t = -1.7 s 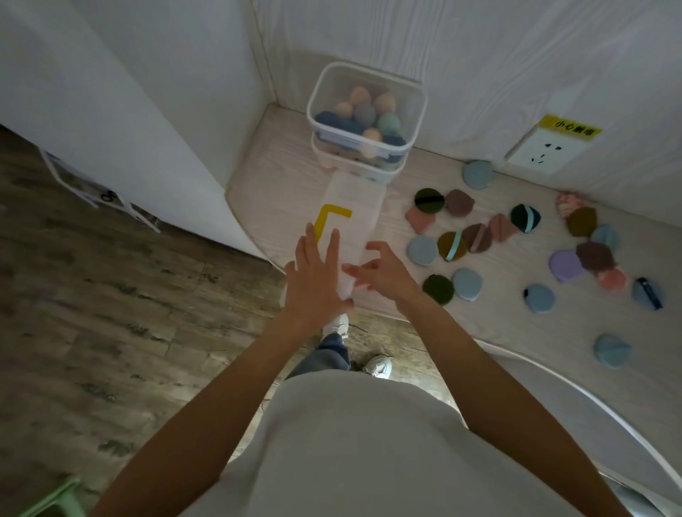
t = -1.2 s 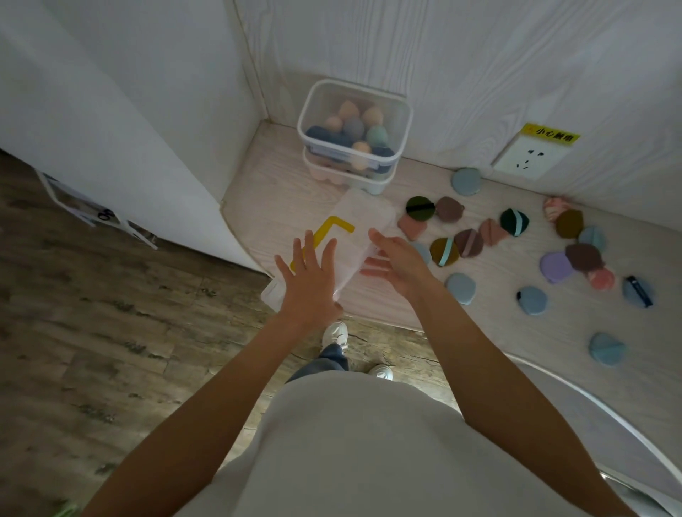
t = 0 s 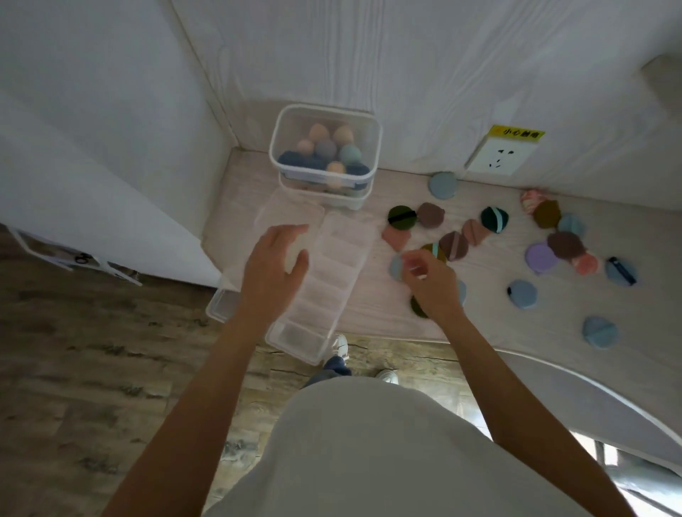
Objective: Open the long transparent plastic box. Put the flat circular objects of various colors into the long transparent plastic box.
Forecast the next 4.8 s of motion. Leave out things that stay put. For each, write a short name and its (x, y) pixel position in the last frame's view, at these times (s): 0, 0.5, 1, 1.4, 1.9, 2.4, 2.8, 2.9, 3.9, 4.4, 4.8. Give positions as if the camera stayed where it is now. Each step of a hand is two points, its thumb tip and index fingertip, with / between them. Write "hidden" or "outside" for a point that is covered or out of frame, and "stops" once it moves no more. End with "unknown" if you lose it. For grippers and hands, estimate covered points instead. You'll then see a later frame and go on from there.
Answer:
long clear plastic box with yellow handle: (304, 272) (302, 272) (302, 272) (302, 272) (305, 273) (302, 274) (300, 274) (301, 274) (312, 269) stops
light blue round puff: (397, 268) (410, 273) (350, 289) (287, 342) (292, 346) (295, 345) (286, 350) (289, 350) hidden hidden hidden
dark green round puff: (418, 306) (431, 301) (433, 310) (361, 322) (320, 319) (313, 326) (307, 331) (295, 344) (321, 342) (338, 336) (334, 335)
light blue round puff: (460, 290) (460, 290) (460, 290) (460, 290) (460, 290) (460, 290) (460, 290) (460, 290) (451, 288) (383, 304) (339, 320)
left hand: (302, 246)/(303, 221) (406, 264)/(415, 251) (331, 290)/(341, 279) (285, 337)/(293, 329) (296, 337)/(305, 329) (299, 332)/(305, 327) (285, 358)/(290, 339) (277, 360)/(285, 343) (310, 347)/(315, 331) (322, 343)/(326, 330) (321, 347)/(325, 330)
right hand: (404, 270)/(404, 257) (419, 307)/(425, 281) (434, 305)/(434, 297) (371, 305)/(376, 298) (343, 311)/(348, 307) (340, 320)/(344, 316) (334, 326)/(337, 319) (322, 335)/(322, 327) (440, 303)/(449, 283) (384, 308)/(390, 294) (345, 322)/(342, 318)

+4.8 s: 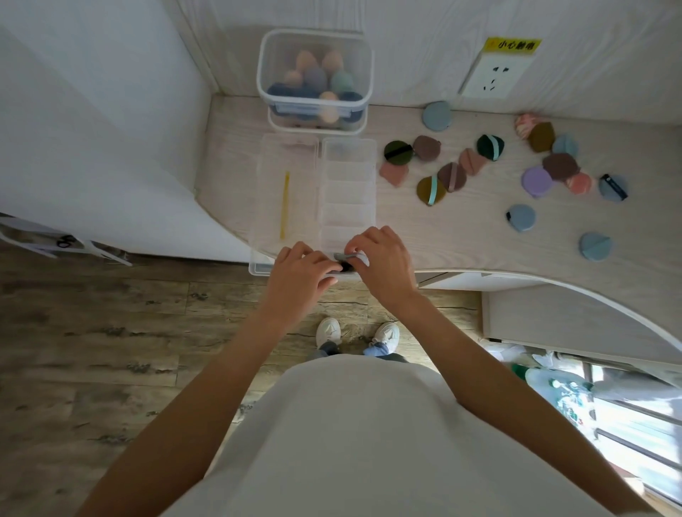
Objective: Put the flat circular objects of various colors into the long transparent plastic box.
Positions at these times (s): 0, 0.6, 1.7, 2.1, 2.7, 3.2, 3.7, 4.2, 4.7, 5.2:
mustard puff with light blue strap: (430, 190) (430, 190) (349, 259) (343, 262) (339, 262) (347, 263) stops
brown puff with pink strap: (452, 177) (452, 177) (452, 177) (452, 177) (452, 177) (452, 177) (454, 180) (432, 160) (350, 244) (347, 254)
blue puff with small black tab: (521, 217) (521, 217) (521, 217) (521, 217) (521, 217) (521, 217) (515, 208) (478, 197) (410, 191) (353, 222)
left hand: (332, 284)/(334, 267) (334, 285)/(337, 264) (334, 283)/(342, 265) (334, 285)/(339, 266) (330, 273)/(326, 265) (405, 204)/(411, 188) (451, 171)/(454, 163) (422, 166)/(421, 153) (347, 236)/(343, 238) (331, 254)/(333, 249)
right hand: (353, 256)/(350, 253) (372, 242)/(371, 237) (357, 259)/(351, 253) (359, 267)/(349, 259) (353, 263)/(347, 259) (462, 209)/(461, 193) (516, 215)/(513, 191) (478, 199)/(474, 192) (414, 192)/(411, 183) (362, 224)/(361, 217)

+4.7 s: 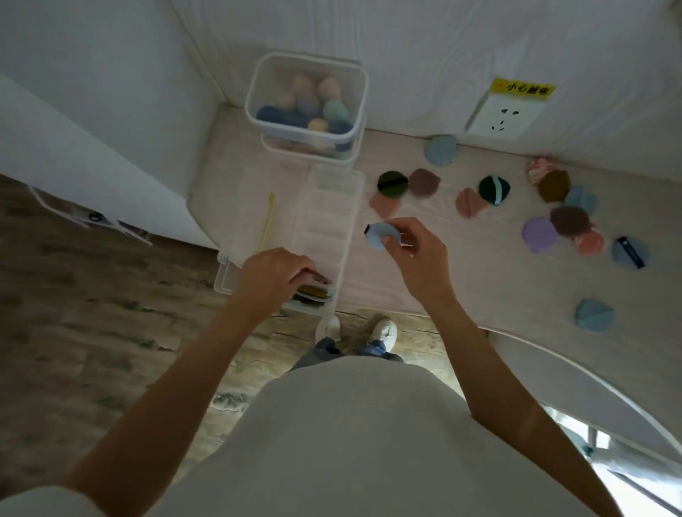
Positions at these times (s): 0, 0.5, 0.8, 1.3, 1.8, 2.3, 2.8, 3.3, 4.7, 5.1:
blue puff with small black tab: (382, 235) (317, 258) (308, 269) (312, 280) (314, 279) (315, 278) hidden hidden hidden hidden
salmon pink angular puff: (384, 205) (384, 205) (384, 205) (384, 205) (381, 199) (314, 264) (312, 271) (310, 273) hidden hidden
green puff with black strap: (392, 184) (392, 184) (392, 184) (392, 184) (392, 184) (392, 184) (392, 184) (392, 187) (314, 268) (318, 270)
left hand: (312, 270)/(311, 270) (299, 283)/(302, 278) (299, 291)/(302, 286) (298, 285)/(301, 274) (302, 280)/(304, 273) (300, 283)/(303, 272) (300, 279)/(301, 269) (300, 276)/(304, 270) (290, 281)/(290, 273) (298, 269)/(295, 267)
right hand: (387, 236)/(385, 225) (329, 260)/(329, 253) (324, 286)/(324, 284) (342, 245)/(340, 242) (390, 200)/(387, 196) (325, 267)/(326, 266) (350, 226)/(350, 225) (396, 187)/(401, 174) (327, 274)/(331, 271) (338, 278)/(335, 279)

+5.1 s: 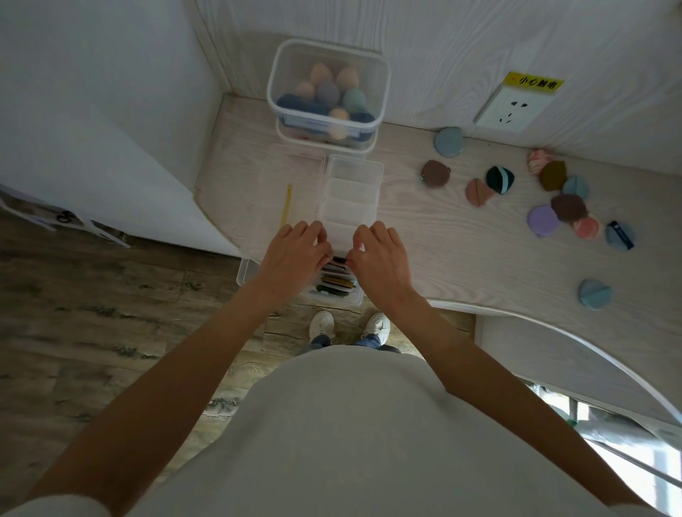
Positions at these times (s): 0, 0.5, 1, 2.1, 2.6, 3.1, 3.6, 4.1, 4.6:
mauve brown puff: (435, 174) (435, 174) (444, 175) (346, 250) (345, 249) hidden hidden hidden hidden
dusty pink puff with strap: (478, 192) (478, 192) (471, 189) (362, 222) (343, 237) (348, 248) (350, 247) (350, 248) hidden
dark teal puff with light blue strap: (500, 179) (500, 179) (500, 179) (500, 179) (500, 179) (500, 179) (475, 193) (406, 207) (347, 236)
left hand: (321, 260)/(319, 258) (371, 218)/(375, 211) (443, 172)/(451, 157) (341, 244)/(348, 241) (334, 255)/(337, 250) (334, 248)/(342, 240) (335, 244)/(346, 240) (334, 249)/(345, 241) (338, 248)/(343, 246)
right hand: (361, 268)/(358, 269) (432, 218)/(432, 207) (481, 197)/(475, 177) (361, 219)/(373, 223) (351, 239)/(356, 237) (425, 209)/(418, 202) (472, 208)/(470, 196) (413, 209)/(412, 193) (358, 241)/(359, 238)

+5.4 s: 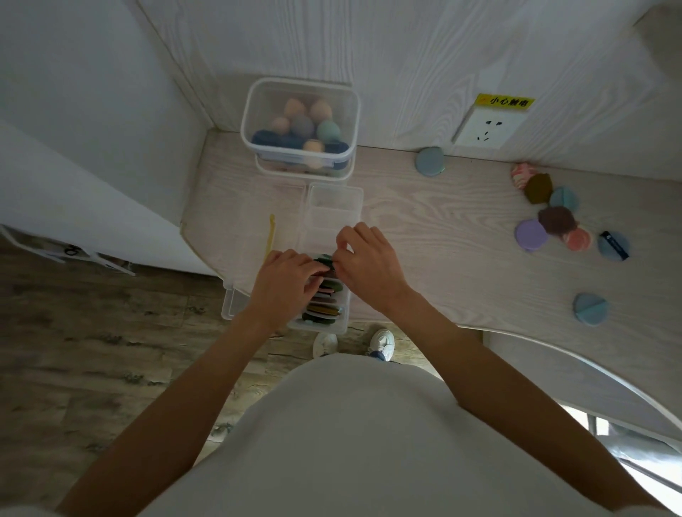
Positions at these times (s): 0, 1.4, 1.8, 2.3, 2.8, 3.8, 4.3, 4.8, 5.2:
light blue round puff: (429, 161) (429, 161) (429, 161) (436, 161) (453, 199) (331, 253) hidden hidden hidden
lavender round puff: (531, 235) (531, 235) (531, 235) (530, 230) (502, 242) (342, 220) (327, 244) (333, 250) (333, 249)
left hand: (318, 278)/(321, 270) (306, 274)/(306, 276) (323, 253)/(325, 251) (434, 175)/(435, 156) (448, 201)/(453, 193) (319, 261)/(327, 253) (319, 260)/(322, 250) (321, 253)/(325, 245) (450, 227)/(450, 225)
right hand: (342, 260)/(346, 265) (351, 270)/(349, 273) (373, 247)/(374, 242) (524, 239)/(532, 217) (506, 243)/(505, 238) (345, 218)/(353, 223) (331, 247)/(336, 244) (411, 224)/(405, 221) (553, 232)/(549, 226)

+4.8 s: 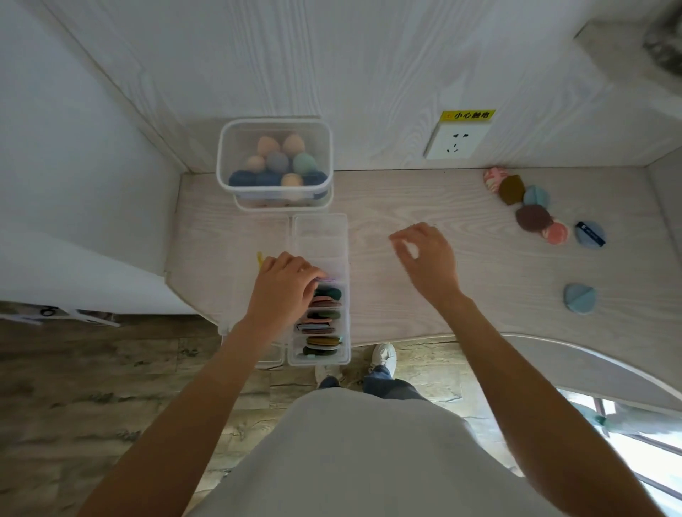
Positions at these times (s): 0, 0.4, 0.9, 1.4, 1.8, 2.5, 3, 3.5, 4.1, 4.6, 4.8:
plain mustard brown puff: (511, 190) (511, 190) (513, 192) (471, 213) (318, 240) (325, 259) (326, 258) (307, 256) (307, 256) hidden hidden
large dark brown puff: (534, 217) (534, 217) (515, 228) (506, 238) (417, 243) (320, 244) (327, 253) (320, 252) stops
coral pink patterned puff: (555, 232) (555, 232) (555, 232) (555, 232) (555, 232) (555, 232) (555, 232) (555, 232) (545, 243) (429, 244) (339, 262)
blue puff with teal strap: (580, 297) (580, 297) (580, 297) (580, 297) (580, 297) (580, 297) (580, 297) (580, 297) (561, 291) (497, 254) (430, 244)
left hand: (314, 284)/(317, 275) (437, 241)/(437, 239) (515, 189)/(521, 170) (467, 211)/(470, 201) (309, 242)/(309, 232) (310, 267)/(317, 256) (320, 260)/(321, 248) (500, 263)/(507, 253) (533, 241)/(543, 224) (404, 246)/(402, 234) (324, 263)/(318, 259)
right hand: (398, 242)/(392, 240) (534, 231)/(529, 225) (523, 236)/(528, 223) (516, 245)/(513, 226) (427, 249)/(430, 231) (329, 243)/(329, 240) (336, 248)/(329, 245) (572, 305)/(568, 289) (576, 292)/(576, 278) (511, 258)/(513, 250) (444, 248)/(443, 242)

